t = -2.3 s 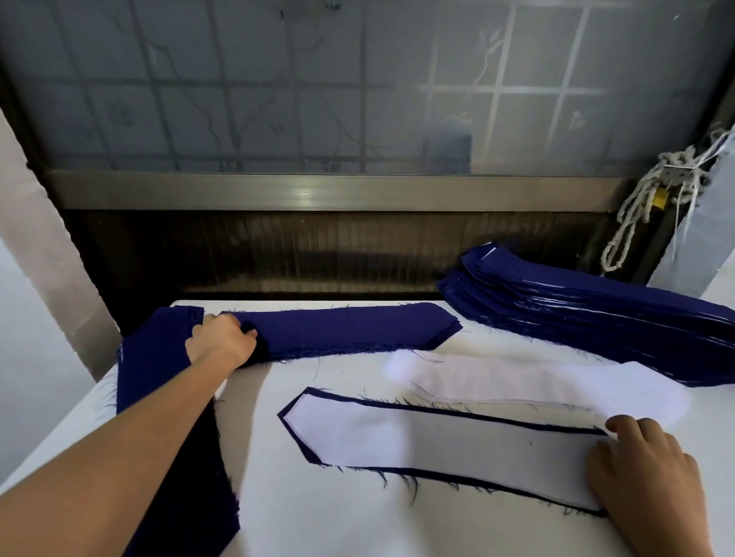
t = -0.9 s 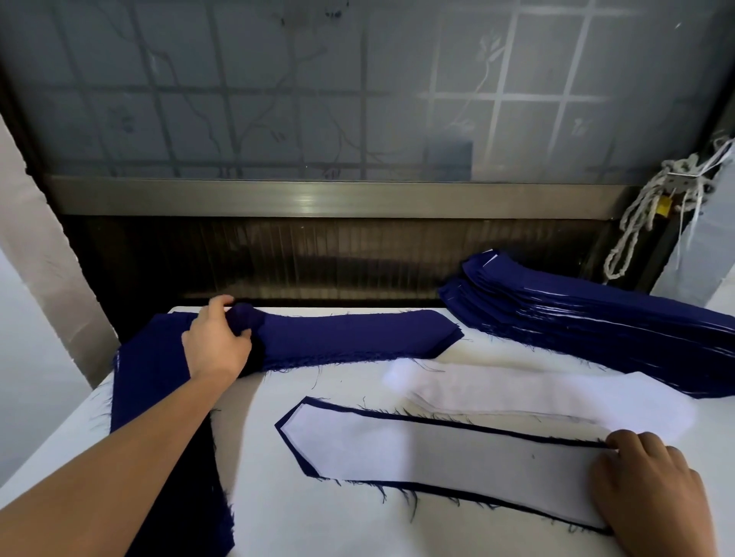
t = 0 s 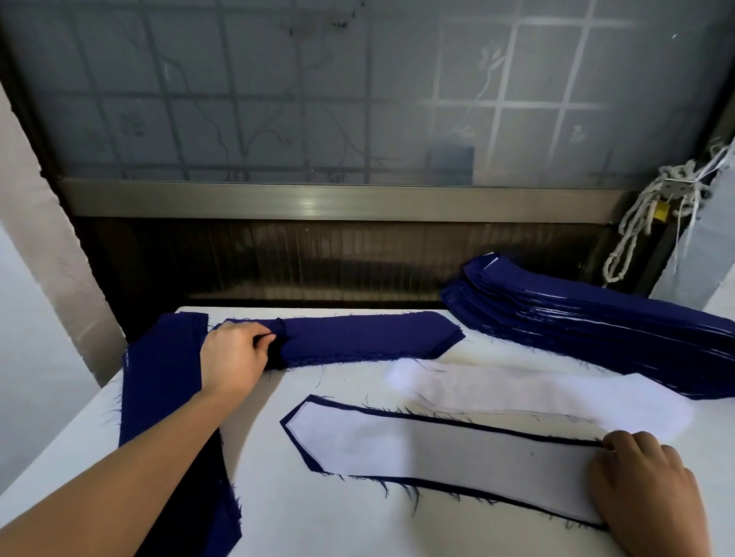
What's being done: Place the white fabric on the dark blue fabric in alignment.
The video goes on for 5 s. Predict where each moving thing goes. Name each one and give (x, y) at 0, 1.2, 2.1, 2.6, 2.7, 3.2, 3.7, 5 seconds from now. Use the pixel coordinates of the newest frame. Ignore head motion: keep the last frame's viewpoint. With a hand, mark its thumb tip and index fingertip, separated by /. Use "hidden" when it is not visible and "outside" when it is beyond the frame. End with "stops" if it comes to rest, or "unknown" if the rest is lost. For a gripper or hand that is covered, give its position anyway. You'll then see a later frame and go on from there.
dark blue fabric piece: (350, 336) (351, 337) (354, 337) (378, 358) (398, 383) (398, 402) (462, 436) (450, 453)
left hand: (267, 337)/(265, 334) (280, 330)/(273, 327) (294, 348)/(296, 348) (396, 419)/(395, 415) (411, 444)/(407, 442) (278, 363)/(279, 362) (292, 379)/(295, 386) (295, 400)/(280, 402)
right hand: (618, 488)/(618, 467) (606, 478)/(610, 460) (606, 472)/(608, 455) (479, 453)/(486, 390) (439, 454)/(432, 377) (517, 415)/(517, 415) (645, 435)/(671, 413) (638, 472)/(655, 472)

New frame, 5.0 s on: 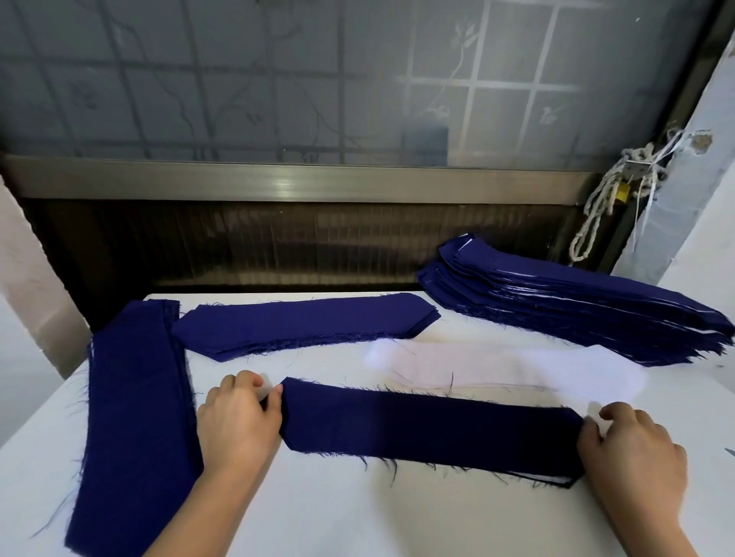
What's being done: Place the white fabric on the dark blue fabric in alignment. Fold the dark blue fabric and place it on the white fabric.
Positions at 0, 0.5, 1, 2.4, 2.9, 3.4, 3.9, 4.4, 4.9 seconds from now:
dark blue fabric piece: (427, 427) (426, 430) (424, 444) (119, 426) (124, 418) stops
dark blue fabric piece: (308, 322) (308, 322) (308, 322) (308, 322) (308, 322) (318, 316) (323, 316) (343, 330) (421, 374)
left hand: (273, 383)/(258, 386) (279, 401)/(270, 410) (279, 402)/(266, 414) (148, 324)/(141, 289) (222, 314)/(212, 311) (241, 331)/(236, 342) (248, 329)/(239, 309) (359, 376)/(363, 377) (363, 415)/(389, 390)
right hand: (597, 433)/(612, 432) (546, 417)/(564, 409) (552, 418)/(561, 398) unknown

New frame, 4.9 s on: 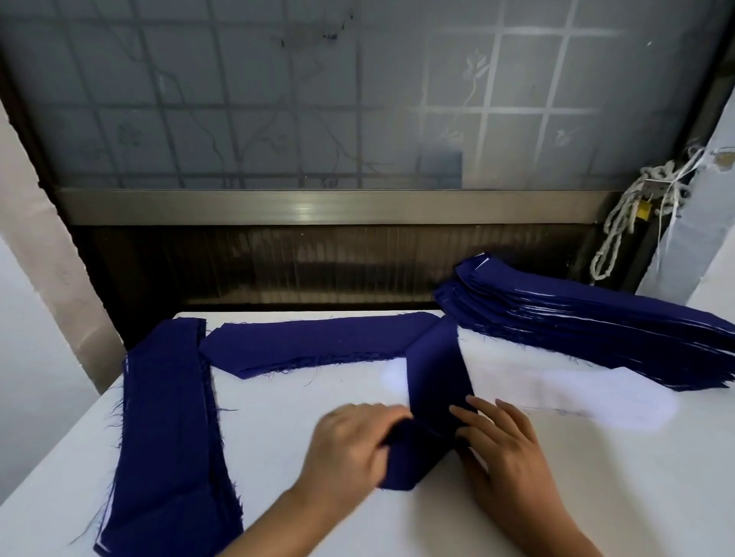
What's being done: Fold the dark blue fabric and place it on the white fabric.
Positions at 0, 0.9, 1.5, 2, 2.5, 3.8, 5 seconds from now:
dark blue fabric piece: (436, 396) (442, 447) (424, 449) stops
white fabric piece: (540, 390) (540, 390) (540, 390) (539, 394) (545, 384) (440, 426) (449, 449)
left hand: (380, 435)/(406, 411) (302, 403)/(301, 407) (317, 408)/(315, 413) (318, 402)/(317, 410) (323, 403)/(322, 412) (301, 401)/(283, 429) (300, 413)/(292, 431)
right hand: (461, 443)/(455, 443) (596, 433)/(597, 420) (439, 380)/(436, 375) (444, 369)/(440, 375) (445, 360)/(439, 361) (565, 444)/(552, 409) (600, 456)/(600, 432)

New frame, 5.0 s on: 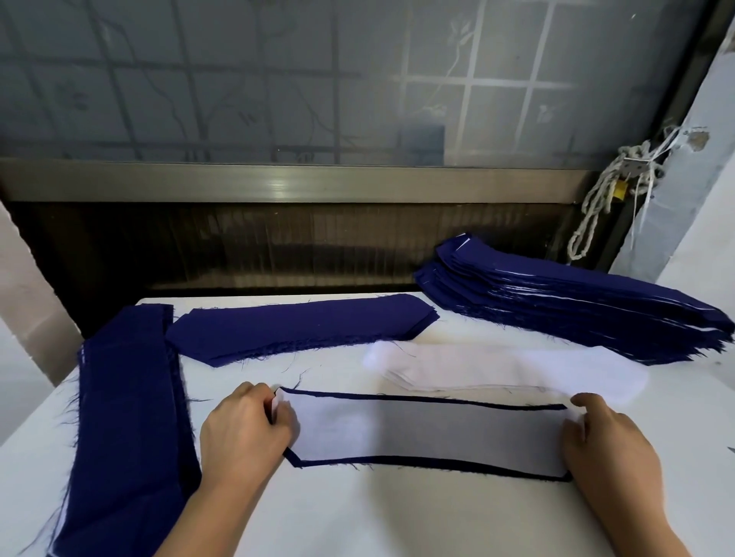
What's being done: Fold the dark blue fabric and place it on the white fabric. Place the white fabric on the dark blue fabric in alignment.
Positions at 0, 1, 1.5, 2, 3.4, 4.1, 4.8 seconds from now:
white fabric piece: (508, 368) (508, 368) (515, 370) (518, 370) (517, 369) (524, 369) (440, 403)
left hand: (277, 401)/(269, 420) (286, 402)/(283, 402) (289, 399)/(286, 399) (288, 397)/(285, 402) (286, 398)/(284, 403) (284, 398)/(281, 405) (309, 399)/(320, 411)
right hand: (578, 431)/(578, 407) (403, 353)/(402, 354) (410, 358)/(407, 351) (410, 355)/(408, 354) (417, 358)/(415, 362) (441, 343)/(435, 348) (326, 425)/(318, 402)

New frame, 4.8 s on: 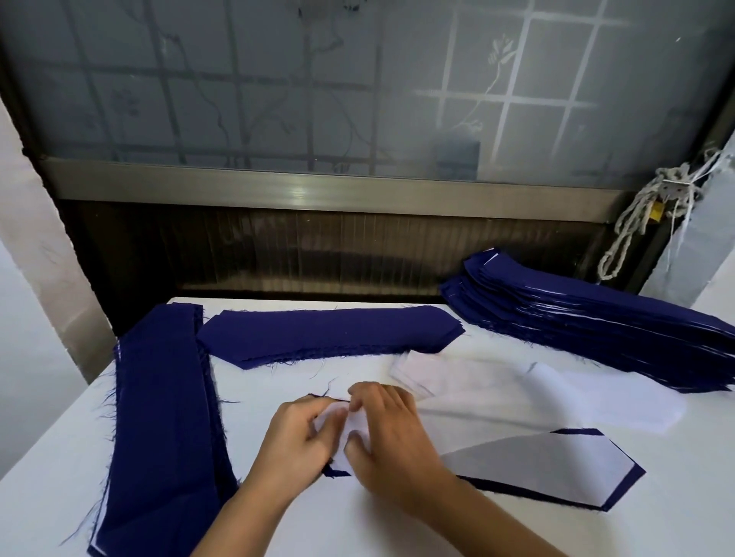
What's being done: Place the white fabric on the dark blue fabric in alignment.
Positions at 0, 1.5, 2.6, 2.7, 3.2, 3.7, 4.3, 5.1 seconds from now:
white fabric piece: (477, 420) (467, 442) (472, 452) stops
dark blue fabric piece: (332, 332) (332, 332) (332, 332) (332, 332) (341, 331) (350, 331) (354, 331) (461, 380)
left hand: (342, 408)/(351, 420) (309, 397)/(315, 408) (294, 401)/(281, 387) (275, 379)/(263, 365) (238, 332)/(231, 338) (267, 344)/(275, 346) (282, 317)/(280, 322) (349, 384)/(366, 375)
right hand: (358, 434)/(351, 411) (609, 438)/(615, 423) (623, 473)/(625, 449) (618, 472)/(628, 448) (606, 469)/(617, 455) (601, 456)/(611, 446) (605, 464)/(613, 451) (485, 410)/(479, 406)

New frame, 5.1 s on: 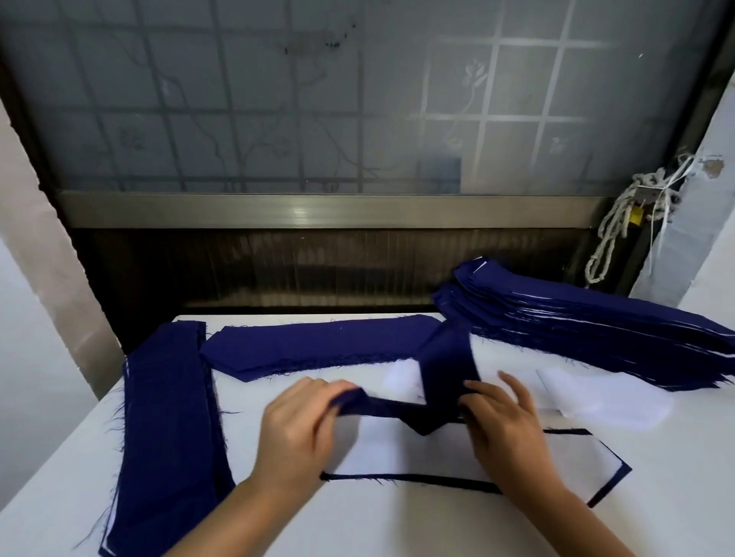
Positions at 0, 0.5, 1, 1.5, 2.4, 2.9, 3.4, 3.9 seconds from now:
dark blue fabric piece: (446, 385) (452, 427) (446, 451) (447, 452) (417, 454) (206, 453) (170, 447) (171, 447)
left hand: (335, 390)/(351, 382) (291, 382)/(291, 387) (304, 408)/(297, 422) (305, 404)/(282, 415) (263, 414)/(276, 403) (162, 335)/(154, 309) (175, 344)/(173, 316) (170, 349)/(168, 340)
right hand: (471, 413)/(465, 409) (614, 422)/(619, 399) (603, 439)/(607, 431) (604, 443)/(638, 463) (557, 462)/(550, 429) (267, 553)/(271, 515) (269, 526)/(235, 503) (218, 534)/(233, 490)

